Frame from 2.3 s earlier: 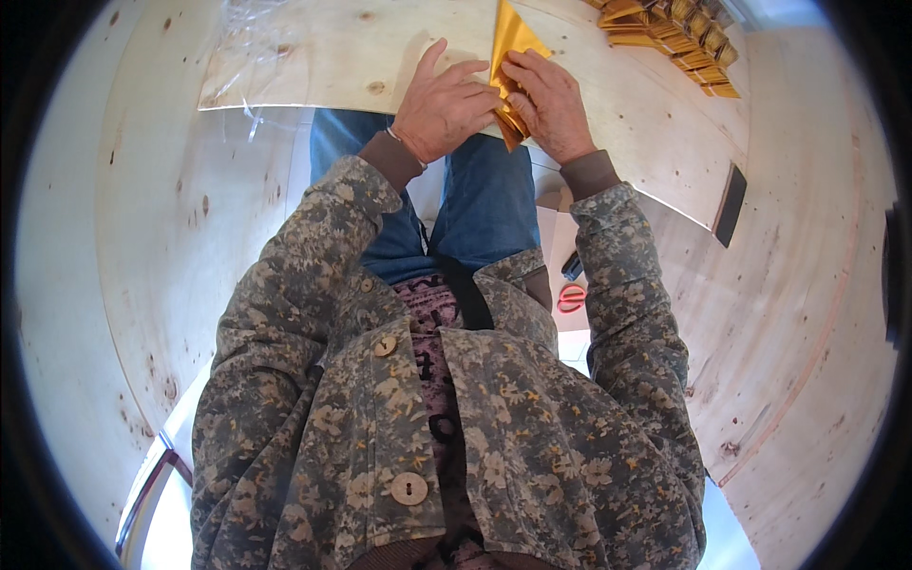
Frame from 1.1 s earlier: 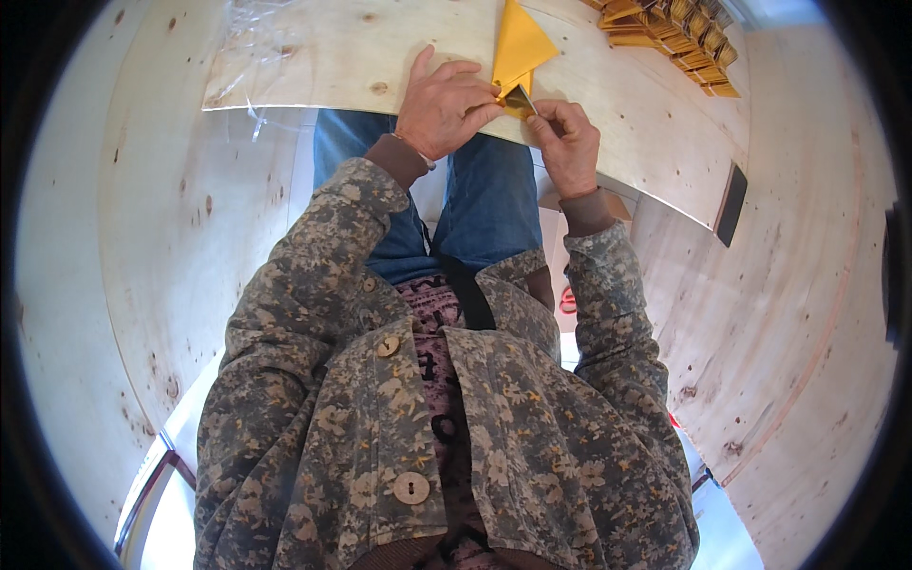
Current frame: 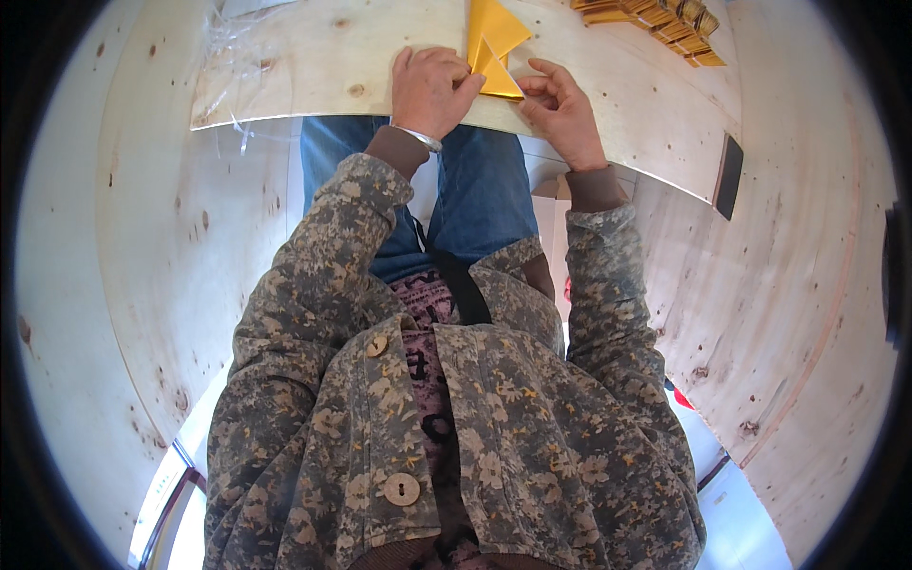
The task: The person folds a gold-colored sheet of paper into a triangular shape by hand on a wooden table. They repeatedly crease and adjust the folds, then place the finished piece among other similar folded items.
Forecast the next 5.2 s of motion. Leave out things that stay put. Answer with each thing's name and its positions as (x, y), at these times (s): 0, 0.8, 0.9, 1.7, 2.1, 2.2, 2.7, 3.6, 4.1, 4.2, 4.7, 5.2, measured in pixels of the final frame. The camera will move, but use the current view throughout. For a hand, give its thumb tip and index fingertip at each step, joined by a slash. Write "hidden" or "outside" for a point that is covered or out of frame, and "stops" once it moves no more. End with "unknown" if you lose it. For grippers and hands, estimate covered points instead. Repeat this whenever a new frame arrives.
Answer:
gold foil paper sheet: (493, 51) (488, 49) (487, 49) (486, 52) (478, 66) (479, 68) (489, 86) (471, 110) (481, 147) (464, 127) (451, 108) (466, 103)
left hand: (477, 80)/(464, 80) (472, 71)/(456, 81) (472, 70)/(456, 80) (460, 47)/(457, 30) (438, 63)/(439, 45) (438, 67)/(438, 50) (445, 79)/(441, 62) (426, 84)/(393, 12) (444, 118)/(435, 89) (426, 98)/(419, 83) (357, 63)/(366, 64) (375, 77)/(376, 83)
right hand: (522, 97)/(527, 65) (526, 108)/(547, 75) (524, 106)/(545, 72) (535, 56)/outside (535, 54)/outside (543, 53)/outside (545, 62)/(597, 8) (531, 77)/(564, 17) (504, 109)/(524, 27) (506, 117)/(525, 45) (563, 134)/(566, 114) (556, 92)/(557, 92)

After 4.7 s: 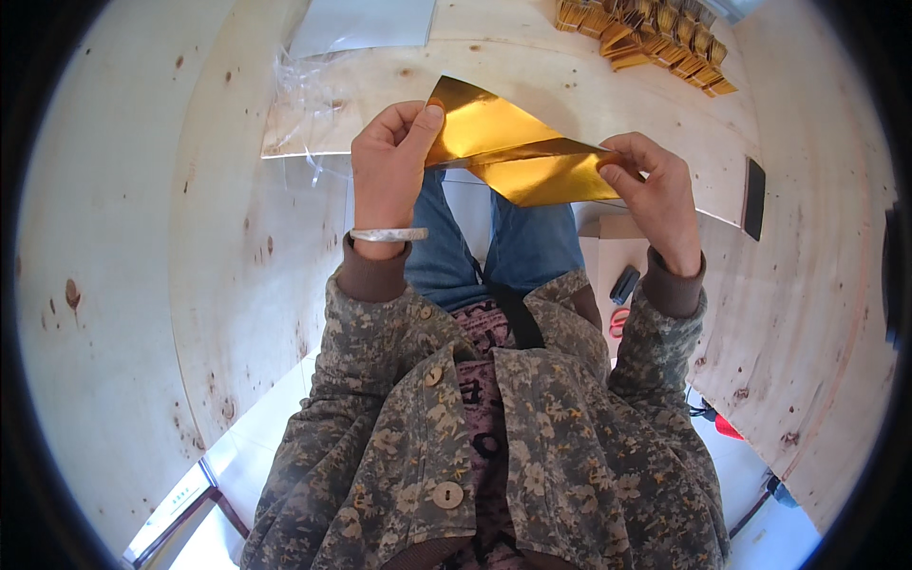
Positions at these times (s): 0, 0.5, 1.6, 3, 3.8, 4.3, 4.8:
gold foil paper sheet: (510, 150) (518, 148) (528, 125) (530, 133) (537, 132) (532, 130) (502, 113)
left hand: (432, 109)/(437, 110) (437, 124)/(437, 130) (458, 103)/(448, 103) (466, 119)/(462, 102) (481, 132)/(467, 103) stops
right hand: (603, 170)/(604, 152) (594, 134)/(595, 135) (604, 115)/(614, 108) (625, 137)/(631, 129) (627, 134)/(632, 125) (624, 124)/(633, 115) (486, 172)/(503, 133)

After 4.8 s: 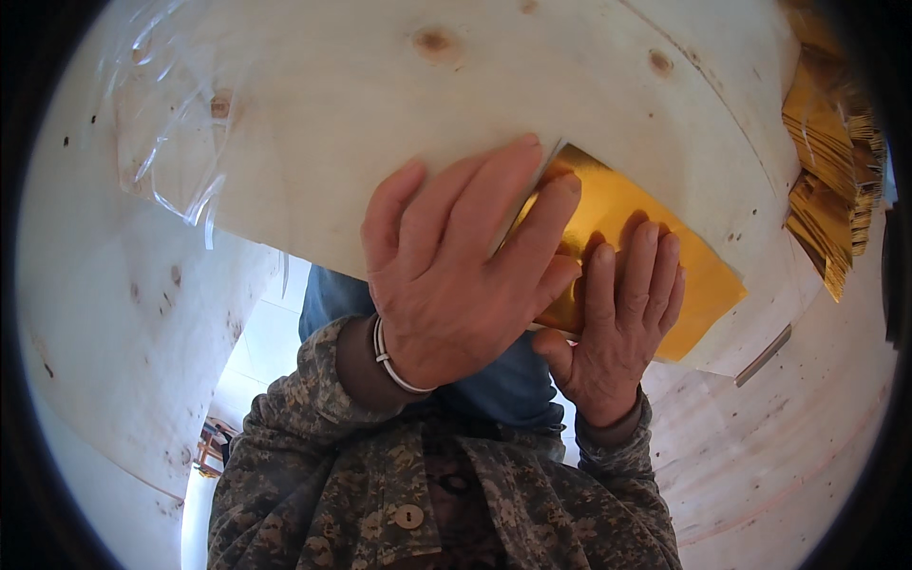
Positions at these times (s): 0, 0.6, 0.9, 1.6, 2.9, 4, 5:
gold foil paper sheet: (613, 228) (615, 235) (610, 233) (608, 243) (619, 285) (637, 332) (635, 388)
left hand: (554, 253)/(550, 175) (566, 262)/(539, 167) (554, 258)/(535, 156) (530, 287)/(521, 190) (496, 349)/(450, 277) (565, 366)/(548, 261) (596, 405)/(573, 312)
right hand: (528, 337)/(587, 235) (527, 339)/(574, 241) (528, 339)/(575, 242) (519, 342)/(620, 240) (554, 351)/(639, 307) (608, 344)/(614, 343) (631, 408)/(658, 397)

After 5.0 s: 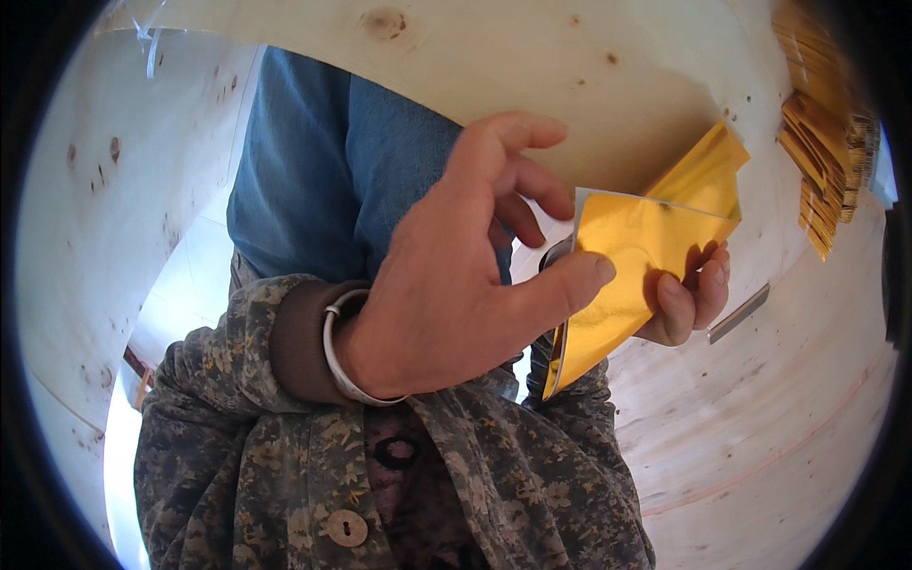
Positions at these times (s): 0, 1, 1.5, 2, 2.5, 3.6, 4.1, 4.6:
gold foil paper sheet: (638, 249) (630, 244) (628, 238) (614, 54) (629, 106) (581, 80) (593, 79) (589, 72)
left hand: (587, 267)/(555, 137) (585, 237)/(588, 146) (575, 226)/(579, 137) outside outside outside (591, 189)/(543, 23) (600, 175)/(538, 18)
right hand: (632, 282)/(663, 278) (627, 282)/(666, 274) (636, 267)/(670, 267) (585, 155)/(632, 110) (560, 182)/(623, 127) (522, 121)/(580, 43) (528, 110)/(574, 45) unknown

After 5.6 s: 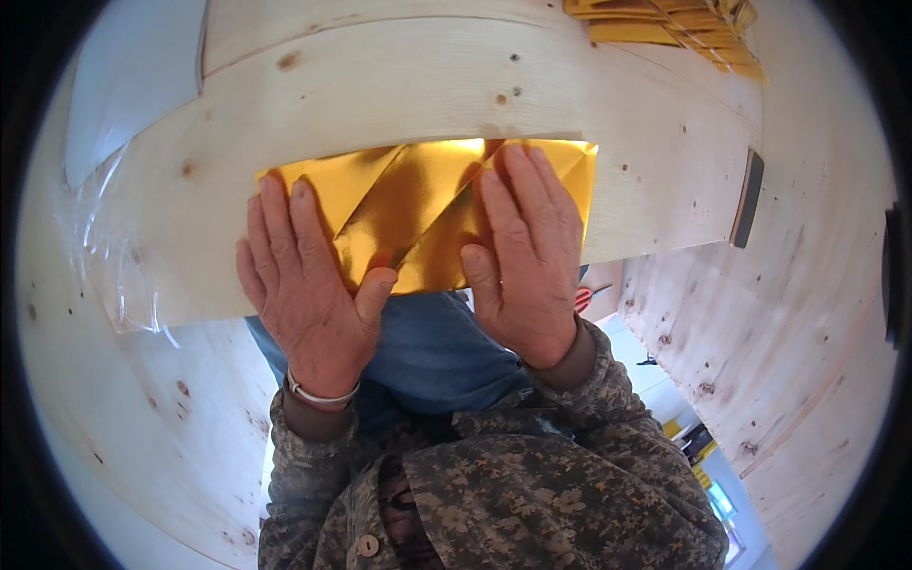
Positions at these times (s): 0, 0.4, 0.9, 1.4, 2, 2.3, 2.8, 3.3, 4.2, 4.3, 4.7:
gold foil paper sheet: (420, 214) (437, 212) (446, 213) (440, 215) (423, 210) (421, 207) (429, 205) (427, 188) (426, 195) (421, 202) (405, 226)
left hand: (398, 262)/(298, 185) (388, 260)/(287, 189) (385, 266)/(280, 193) (388, 264)/(284, 190) (370, 246)/(299, 185) (354, 244)/(296, 181) (392, 240)/(301, 176) (367, 221)/(300, 164) (370, 232)/(299, 171) (363, 235)/(293, 186) (326, 272)/(277, 262)
right hand: (466, 245)/(485, 172) (480, 246)/(517, 184) (487, 238)/(526, 174) (486, 244)/(529, 176) (489, 238)/(539, 166) (488, 239)/(538, 165) (498, 234)/(538, 159) (497, 222)/(537, 152) (501, 220)/(537, 157) (502, 224)/(536, 163) (501, 237)/(530, 179)

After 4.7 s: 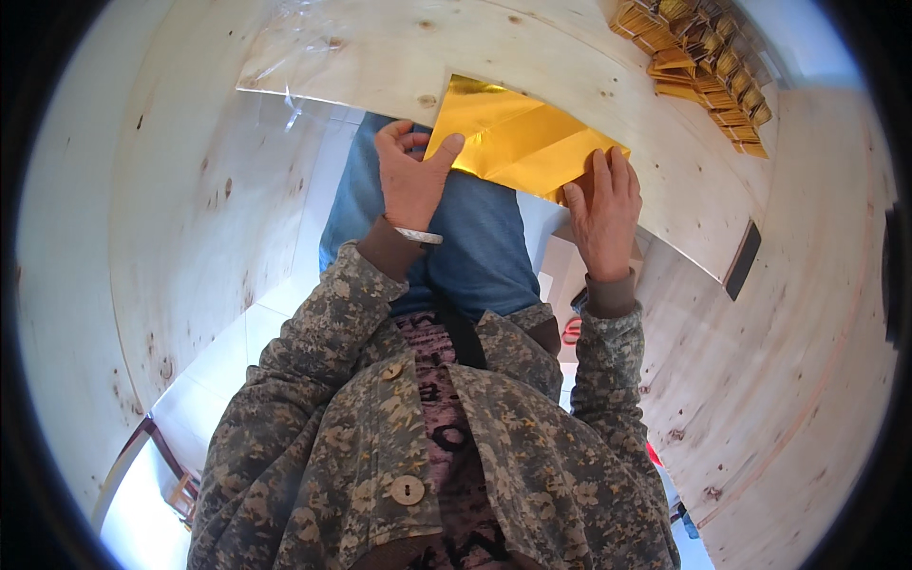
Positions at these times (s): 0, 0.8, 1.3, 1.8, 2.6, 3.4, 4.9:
gold foil paper sheet: (520, 140) (530, 150) (544, 172) (554, 203) (547, 217) stops
left hand: (458, 136)/(414, 123) (476, 148)/(458, 116) (505, 185)/(496, 130) (540, 166)/(536, 146) (534, 168)/(529, 160) (529, 165)/(524, 162) (525, 171)/(525, 158)
right hand: (569, 183)/(601, 151) (585, 175)/(614, 140) (592, 168)/(587, 159) (605, 215)/(613, 215) (595, 226)/(604, 222) stops

